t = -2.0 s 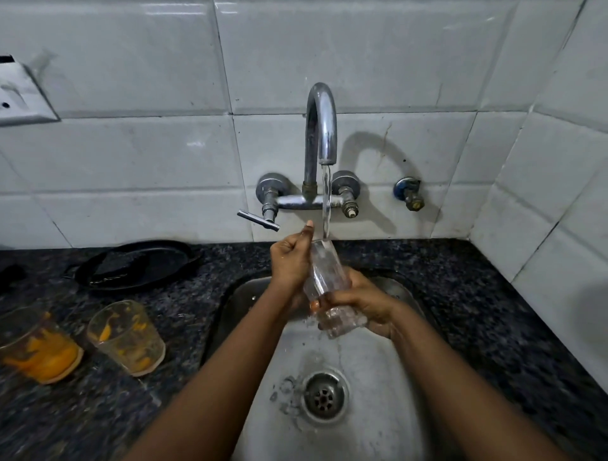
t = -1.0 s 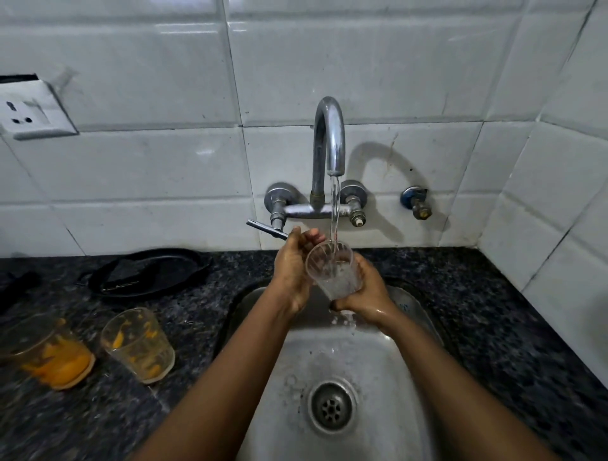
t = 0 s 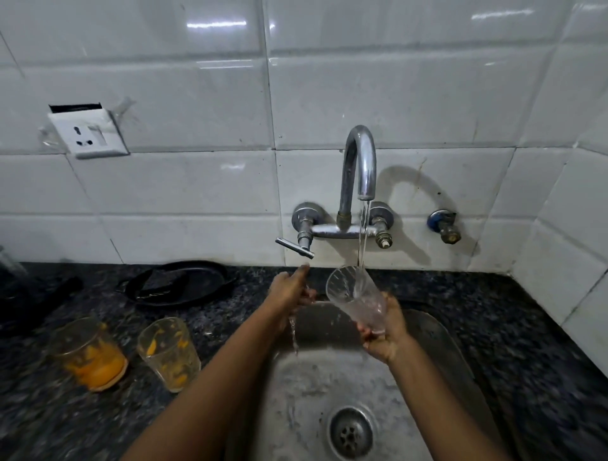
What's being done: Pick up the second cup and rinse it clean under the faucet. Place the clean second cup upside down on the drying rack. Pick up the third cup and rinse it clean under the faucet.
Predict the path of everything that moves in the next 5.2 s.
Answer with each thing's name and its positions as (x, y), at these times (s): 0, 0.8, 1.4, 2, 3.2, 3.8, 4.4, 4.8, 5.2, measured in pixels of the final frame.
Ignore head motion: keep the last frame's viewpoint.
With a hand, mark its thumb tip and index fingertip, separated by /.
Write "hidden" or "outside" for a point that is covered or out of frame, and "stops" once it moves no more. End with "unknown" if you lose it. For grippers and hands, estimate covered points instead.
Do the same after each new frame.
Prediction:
tall ribbed clear glass: (358, 299) (334, 304) (91, 262) outside outside stops
short clear glass tumbler: (170, 355) (170, 355) (170, 355) hidden hidden (174, 355) (385, 311) (365, 294) (359, 311)
chrome faucet lever handle: (295, 248) (295, 248) (295, 248) (295, 248) (295, 248) (295, 248) (295, 248) (304, 235) (295, 249)
left hand: (307, 261)/(311, 281) (334, 336)/(341, 336) outside outside outside (75, 412)/(80, 420) (313, 280)/(307, 304) (304, 227)/(299, 254) (309, 276)/(324, 292)
right hand: (378, 292)/(358, 305) (300, 299)/(333, 256) (8, 307)/outside outside outside/(3, 340) (135, 363)/(162, 362) (364, 300)/(410, 266) (344, 288)/(369, 265) (342, 306)/(364, 284)

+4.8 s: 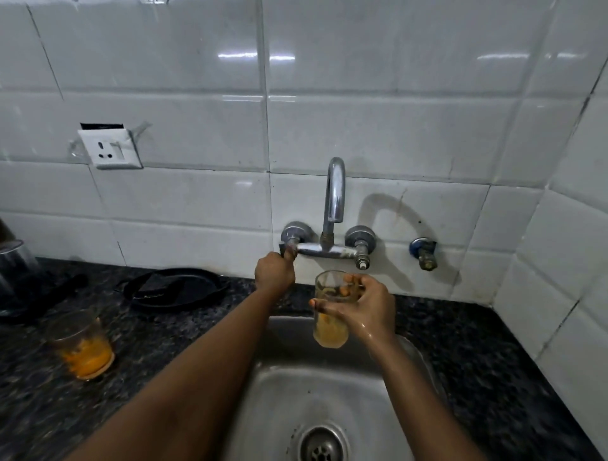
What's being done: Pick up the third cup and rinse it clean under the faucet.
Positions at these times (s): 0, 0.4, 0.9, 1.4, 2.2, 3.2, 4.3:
short clear glass tumbler: (333, 309) (327, 325) (329, 328) (340, 310) (335, 359) (325, 355) (334, 327)
chrome faucet lever handle: (287, 251) (276, 263) stops
left hand: (286, 243)/(282, 268) (287, 288)/(299, 305) (289, 300)/(296, 297) (338, 325)/(342, 308) (325, 306)/(333, 324) (332, 306)/(320, 320) (333, 290)/(334, 307)
right hand: (311, 300)/(338, 282) (308, 317)/(333, 299) (310, 330)/(323, 301) (317, 337)/(320, 283) (313, 374)/(330, 325) (305, 366)/(310, 358) (335, 344)/(348, 312)

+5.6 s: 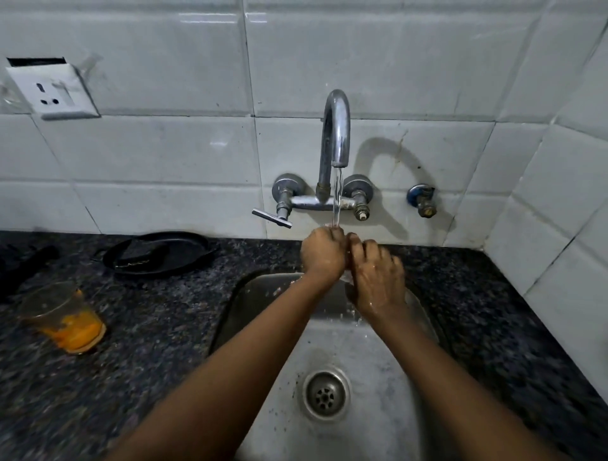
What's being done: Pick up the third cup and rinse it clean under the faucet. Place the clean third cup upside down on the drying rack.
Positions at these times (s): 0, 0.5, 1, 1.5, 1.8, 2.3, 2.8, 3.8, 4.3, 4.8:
short clear glass tumbler: (348, 269) (340, 279) (339, 284) (340, 291) (334, 282) (315, 279) (317, 286) outside outside outside
left hand: (334, 226)/(337, 245) (337, 242)/(342, 259) (337, 241)/(338, 265) (346, 245)/(341, 263) (291, 234)/(300, 254) (289, 205)/(276, 227) (286, 234)/(269, 220) outside outside outside
right hand: (351, 294)/(357, 241) (346, 315)/(354, 265) (328, 320)/(348, 268) (321, 316)/(343, 285) (320, 320)/(334, 280) (317, 292)/(328, 259) (300, 292)/(315, 251) outside outside outside

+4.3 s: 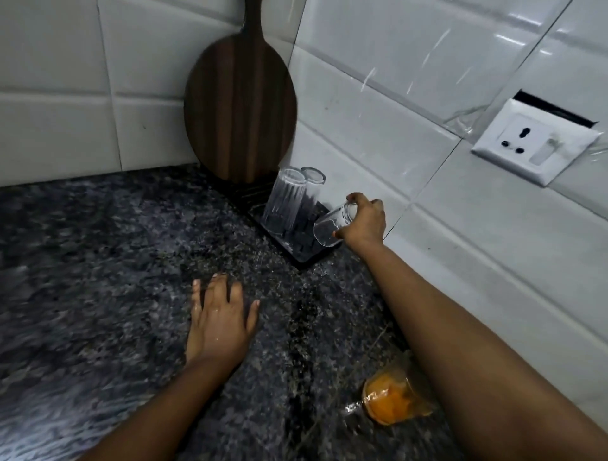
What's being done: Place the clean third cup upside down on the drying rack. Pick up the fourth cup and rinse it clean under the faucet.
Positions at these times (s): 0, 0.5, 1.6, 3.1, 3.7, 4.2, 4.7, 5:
short clear glass tumbler: (335, 224) (329, 213) (342, 227) stops
short clear glass tumbler: (399, 392) (399, 392) outside outside outside outside outside outside
left hand: (256, 303)/(236, 289) (256, 300)/(238, 288) outside outside outside outside outside outside
right hand: (337, 230)/(349, 197) (339, 215)/(347, 193) outside outside outside outside outside outside

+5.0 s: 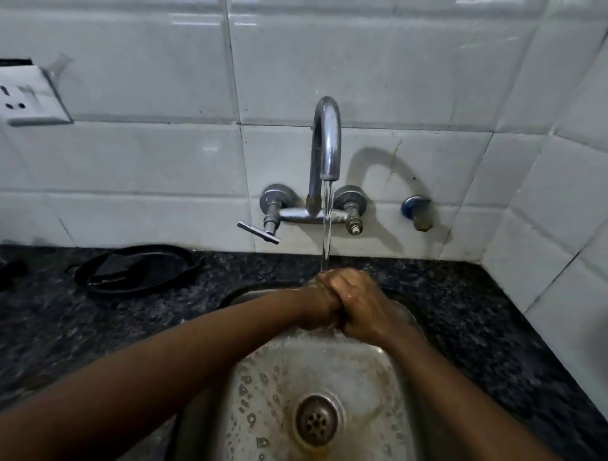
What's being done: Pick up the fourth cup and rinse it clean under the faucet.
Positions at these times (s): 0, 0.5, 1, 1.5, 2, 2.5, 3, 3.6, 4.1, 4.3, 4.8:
short clear glass tumbler: (334, 299) (335, 294) (328, 316) (330, 306) (325, 309) (325, 307) (337, 310) (339, 288) (326, 299) (331, 314) (322, 293)
left hand: (338, 310)/(339, 301) (332, 248)/(346, 275) (314, 254)/(317, 289) (334, 251)/(333, 271) (333, 264)/(323, 282) (324, 260)/(317, 279) (331, 257)/(327, 288) (339, 323)/(357, 293) (322, 242)/(325, 274) (307, 243)/(317, 275) (261, 254)/(266, 265)
right hand: (333, 326)/(321, 276) (321, 301)/(334, 258) (309, 343)/(315, 299) (307, 333)/(323, 310) (304, 346)/(329, 304) (306, 342)/(315, 311) (319, 336)/(321, 318) (328, 299)/(335, 250) (307, 327)/(327, 271) (318, 334)/(314, 309) (342, 303)/(322, 267)

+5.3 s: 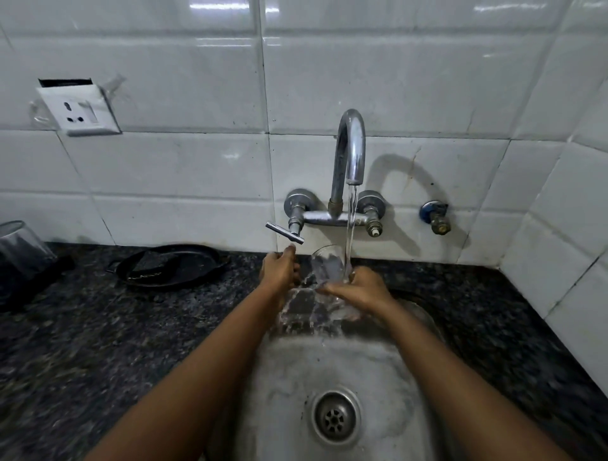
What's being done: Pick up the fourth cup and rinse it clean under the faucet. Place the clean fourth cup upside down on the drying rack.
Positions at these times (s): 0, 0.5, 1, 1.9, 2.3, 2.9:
short clear glass tumbler: (333, 271) (354, 278) (335, 310) (56, 279) outside outside
chrome faucet lever handle: (285, 233) (297, 221) (295, 229) (295, 229) hidden hidden
left hand: (293, 244)/(296, 258) (294, 236)/(286, 215) (340, 320)/(352, 334) (51, 367)/(58, 360) outside outside
right hand: (315, 288)/(336, 289) (336, 295)/(350, 259) (345, 307)/(335, 268) (56, 302)/(45, 245) outside outside

